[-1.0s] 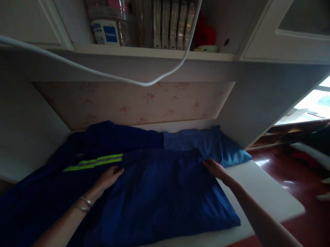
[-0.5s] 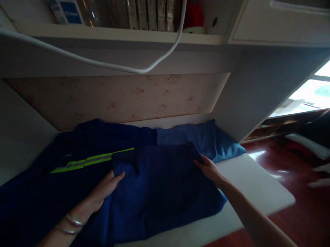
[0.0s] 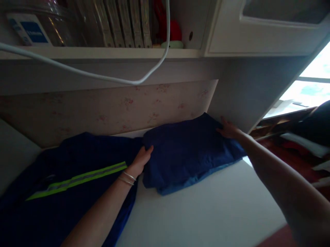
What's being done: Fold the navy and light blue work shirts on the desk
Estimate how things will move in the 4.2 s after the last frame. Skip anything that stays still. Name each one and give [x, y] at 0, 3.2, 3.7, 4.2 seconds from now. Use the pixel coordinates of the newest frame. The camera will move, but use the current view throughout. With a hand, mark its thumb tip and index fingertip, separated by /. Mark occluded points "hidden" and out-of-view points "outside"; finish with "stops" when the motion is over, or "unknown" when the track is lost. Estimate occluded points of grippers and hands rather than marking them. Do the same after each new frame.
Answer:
dark navy work shirt: [188, 150] [187, 158] stops
navy shirt with wide reflective stripe: [64, 202] [125, 215] [133, 219] [120, 235]
left hand: [152, 147]/[151, 146] [13, 194]/[13, 193] [9, 196]/[15, 199] [79, 163]/[75, 156]
right hand: [214, 128]/[218, 120] [192, 145]/[198, 142] unknown

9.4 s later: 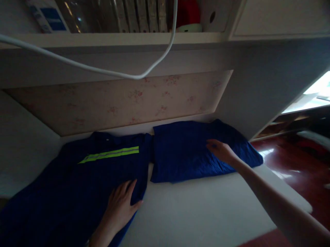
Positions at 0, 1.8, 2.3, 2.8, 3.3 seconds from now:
navy shirt with wide reflective stripe: [77, 192] [137, 206] [131, 196] [117, 203] [122, 224]
left hand: [140, 197]/[136, 182] [112, 177]/[112, 168] unknown
right hand: [206, 147]/[205, 143] [190, 143]/[194, 143] [195, 139]/[197, 140] [178, 131]/[180, 128] [161, 160]/[162, 154]

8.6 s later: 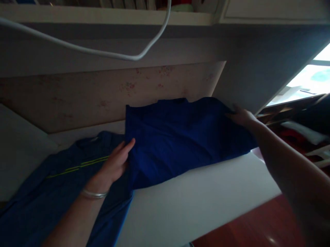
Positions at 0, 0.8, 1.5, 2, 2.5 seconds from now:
navy shirt with wide reflective stripe: [183, 139] [187, 150] stops
light blue shirt with thin stripes: [64, 192] [67, 215] [106, 202] [146, 192] [141, 196]
left hand: [134, 141]/[133, 140] outside outside/[143, 223] [95, 181]/[97, 171] unknown
right hand: [223, 113]/[229, 109] [161, 163]/[160, 156] [138, 133]/[142, 121] [177, 140]/[183, 132] [176, 132]/[178, 127]

